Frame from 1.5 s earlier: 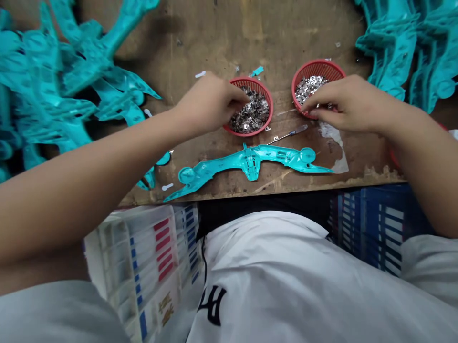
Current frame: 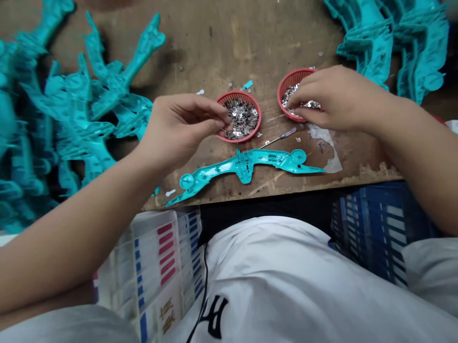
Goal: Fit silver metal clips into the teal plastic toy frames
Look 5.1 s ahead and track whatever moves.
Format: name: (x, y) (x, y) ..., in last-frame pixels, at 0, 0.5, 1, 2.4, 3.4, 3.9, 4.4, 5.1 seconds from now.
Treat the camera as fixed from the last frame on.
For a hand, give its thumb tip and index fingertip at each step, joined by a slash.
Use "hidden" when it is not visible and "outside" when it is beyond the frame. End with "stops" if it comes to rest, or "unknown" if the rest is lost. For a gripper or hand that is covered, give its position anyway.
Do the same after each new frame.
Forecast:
teal plastic toy frame: (244, 164) (244, 164) (249, 161) stops
red basket of bright silver clips: (299, 94) (299, 94) (299, 94) (299, 94) (299, 94) (299, 94) (299, 94) (299, 107)
left hand: (232, 127)/(226, 115) (250, 152)/(252, 149) (244, 192)/(262, 182) (246, 199)/(269, 187) (245, 196)/(265, 185) (246, 195)/(264, 184) (245, 197)/(263, 185) (246, 200)/(265, 185)
right hand: (291, 109)/(285, 116) (281, 125)/(275, 130) (294, 161)/(297, 164) (278, 165)/(275, 161) (283, 162)/(278, 159) (279, 162)/(278, 159) (296, 119)/(292, 111) (303, 104)/(299, 100)

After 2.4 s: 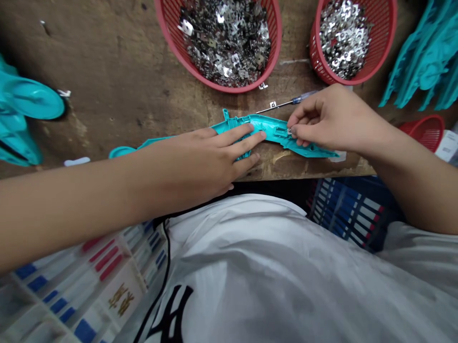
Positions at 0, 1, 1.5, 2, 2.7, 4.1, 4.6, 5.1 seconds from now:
teal plastic toy frame: (243, 131) (242, 131) (244, 129) (244, 129) (240, 129) hidden hidden (263, 158)
red basket of bright silver clips: (352, 34) (352, 34) (352, 34) (352, 34) (331, 53) hidden hidden (353, 38)
left hand: (230, 178)/(263, 166) (228, 175)/(256, 163) stops
right hand: (282, 142)/(275, 133) (288, 138)/(286, 135) (282, 137)/(284, 134) (326, 75)/(330, 60) (339, 51)/(332, 41) unknown

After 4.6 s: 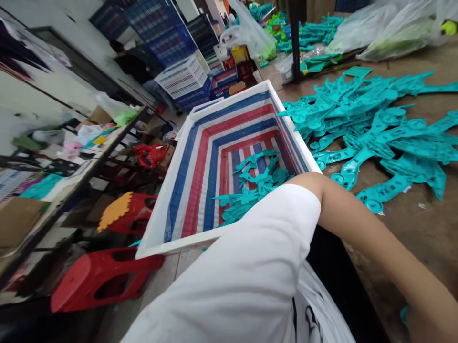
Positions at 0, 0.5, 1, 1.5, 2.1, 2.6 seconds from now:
teal plastic toy frame: hidden outside (449, 331) (440, 323) outside (428, 311)

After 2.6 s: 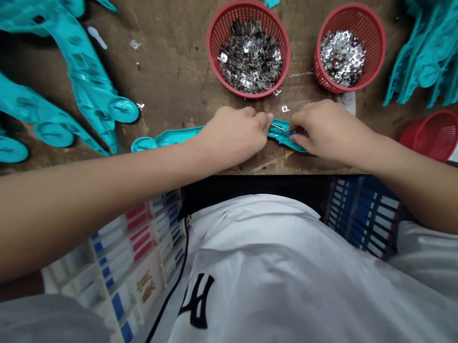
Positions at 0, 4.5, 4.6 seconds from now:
teal plastic toy frame: (247, 136) (275, 133) (278, 133)
left hand: (268, 138)/(267, 126) (253, 125)/(277, 132) (257, 129)/(276, 131)

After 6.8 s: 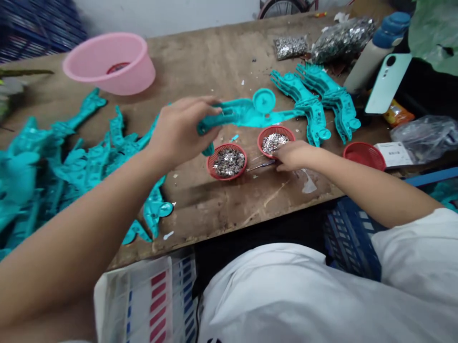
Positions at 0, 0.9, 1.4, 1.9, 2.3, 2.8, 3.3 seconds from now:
teal plastic toy frame: (218, 116) (239, 120) stops
teal plastic toy frame: hidden hidden (134, 160) outside (111, 214) (235, 209) (247, 188)
left hand: (220, 128)/(221, 118) (186, 111)/(164, 101) (153, 161)/(141, 150) (20, 104)/(53, 96) (98, 188)/(142, 171) (208, 216)/(227, 222) (224, 162)/(229, 159)
right hand: (278, 166)/(276, 160) (280, 173)/(280, 169) (282, 170)/(275, 160) (282, 164)/(274, 151) (261, 154)/(248, 126) (266, 202)/(251, 183) (268, 190)/(267, 173)

